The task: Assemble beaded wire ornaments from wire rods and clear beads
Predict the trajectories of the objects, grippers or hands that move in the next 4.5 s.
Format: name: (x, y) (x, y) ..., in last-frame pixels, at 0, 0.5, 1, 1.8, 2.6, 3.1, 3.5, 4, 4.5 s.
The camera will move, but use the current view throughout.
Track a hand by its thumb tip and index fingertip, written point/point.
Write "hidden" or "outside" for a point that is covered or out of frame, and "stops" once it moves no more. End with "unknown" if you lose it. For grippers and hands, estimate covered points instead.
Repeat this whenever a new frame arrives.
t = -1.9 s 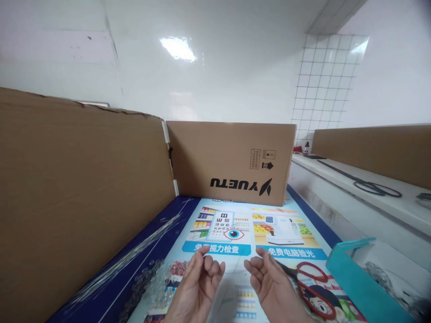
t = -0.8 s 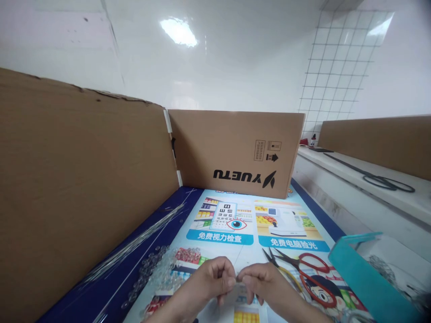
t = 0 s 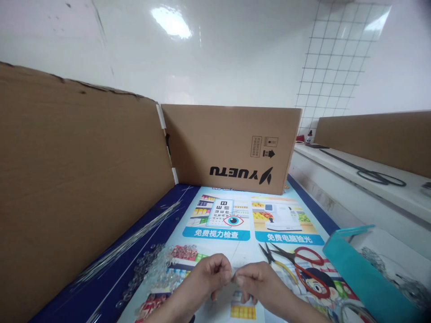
thin silver wire rod: (234, 275) (234, 264) (227, 253) (231, 265) (227, 263) (226, 264) (228, 264) (228, 271) (227, 270)
yellow-handled pliers: (277, 258) (277, 258) (273, 265) (259, 254) (249, 269) (249, 270) (247, 267) stops
left hand: (235, 270)/(228, 277) (226, 250)/(227, 259) (221, 245)/(221, 252) (226, 256)/(229, 263) (227, 257)/(226, 265) (227, 257)/(226, 268) (230, 260)/(227, 267) (232, 267)/(231, 284) (230, 261)/(232, 275)
right hand: (236, 278)/(236, 295) (250, 252)/(242, 256) (267, 279)/(277, 271) (262, 269)/(260, 261) (247, 274)/(247, 273) (246, 273)/(246, 272) (249, 270)/(248, 270) (257, 268)/(250, 261) (252, 268)/(248, 260)

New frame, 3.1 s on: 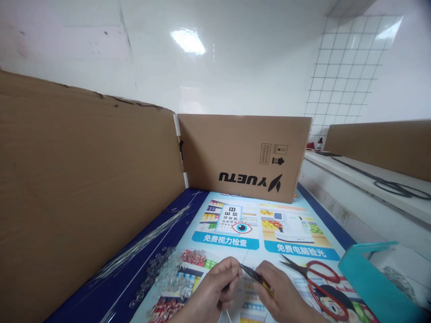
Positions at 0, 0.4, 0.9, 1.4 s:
left hand: (239, 265)/(237, 276) (242, 268)/(239, 276) (244, 276)/(243, 294) (241, 269)/(244, 284)
right hand: (257, 284)/(257, 283) (260, 281)/(259, 281) (268, 279)/(261, 271) (263, 279)/(259, 270)

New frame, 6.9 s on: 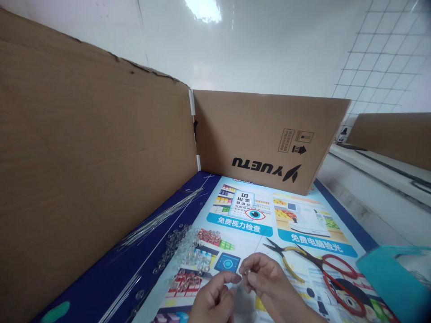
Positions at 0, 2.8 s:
clear bead: (246, 273) (245, 283)
right hand: (250, 278)/(246, 270) (250, 291)/(242, 285)

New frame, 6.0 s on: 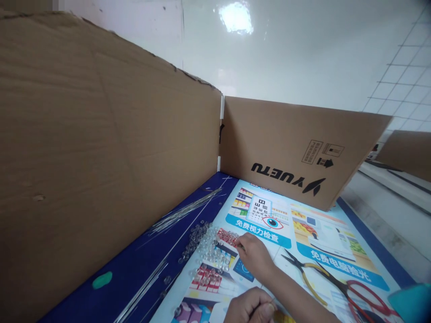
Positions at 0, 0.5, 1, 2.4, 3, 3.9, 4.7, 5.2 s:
clear bead: hidden (272, 275) (275, 285) (270, 297) (271, 315) hidden hidden hidden
clear bead: hidden hidden hidden hidden hidden hidden (274, 273) (277, 285)
right hand: (241, 246)/(236, 246) (276, 274)/(267, 272) (279, 286)/(270, 280) (275, 300)/(272, 296) (276, 289)/(276, 292) (240, 240)/(236, 238) (277, 270)/(270, 269) (283, 285)/(276, 281)

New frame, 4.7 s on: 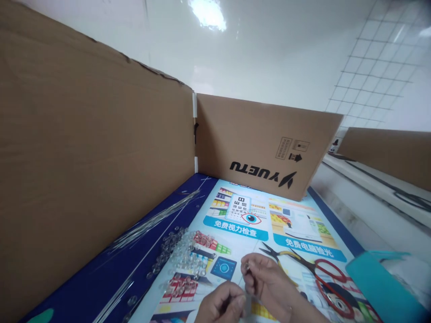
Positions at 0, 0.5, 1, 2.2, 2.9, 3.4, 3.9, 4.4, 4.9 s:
clear bead: (247, 266) (249, 278) (246, 286) hidden hidden hidden hidden hidden hidden
clear bead: hidden hidden hidden hidden hidden (251, 276) (249, 280) (248, 282) (246, 307)
right hand: (249, 263)/(244, 264) (254, 277)/(248, 274) (252, 284)/(247, 278) (228, 261)/(222, 259) (252, 268)/(244, 268) (254, 276)/(246, 272) (254, 276)/(246, 272) (251, 283)/(244, 276) (246, 289)/(246, 294)

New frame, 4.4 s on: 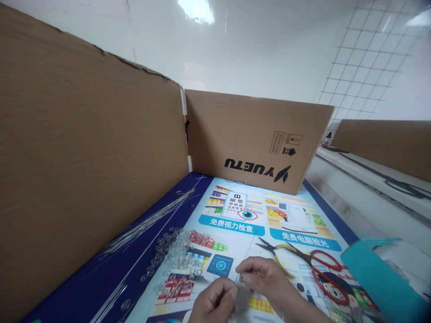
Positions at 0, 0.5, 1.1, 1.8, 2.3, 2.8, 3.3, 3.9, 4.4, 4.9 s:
clear bead: (242, 277) (240, 302) hidden hidden hidden hidden hidden hidden hidden hidden
clear bead: hidden hidden hidden hidden (227, 255) (244, 268) stops
left hand: (236, 287)/(235, 303) (236, 288)/(238, 289) (236, 287)/(235, 295) (237, 292)/(238, 298) (235, 287)/(234, 299) (234, 284)/(233, 297) stops
right hand: (244, 278)/(238, 272) (240, 285)/(239, 289) (223, 240)/(221, 245) (206, 241)/(202, 243) (229, 253)/(223, 253) (246, 267)/(241, 263) (248, 272)/(243, 264) (247, 279)/(244, 265) (249, 268)/(242, 261) (249, 264)/(240, 264)

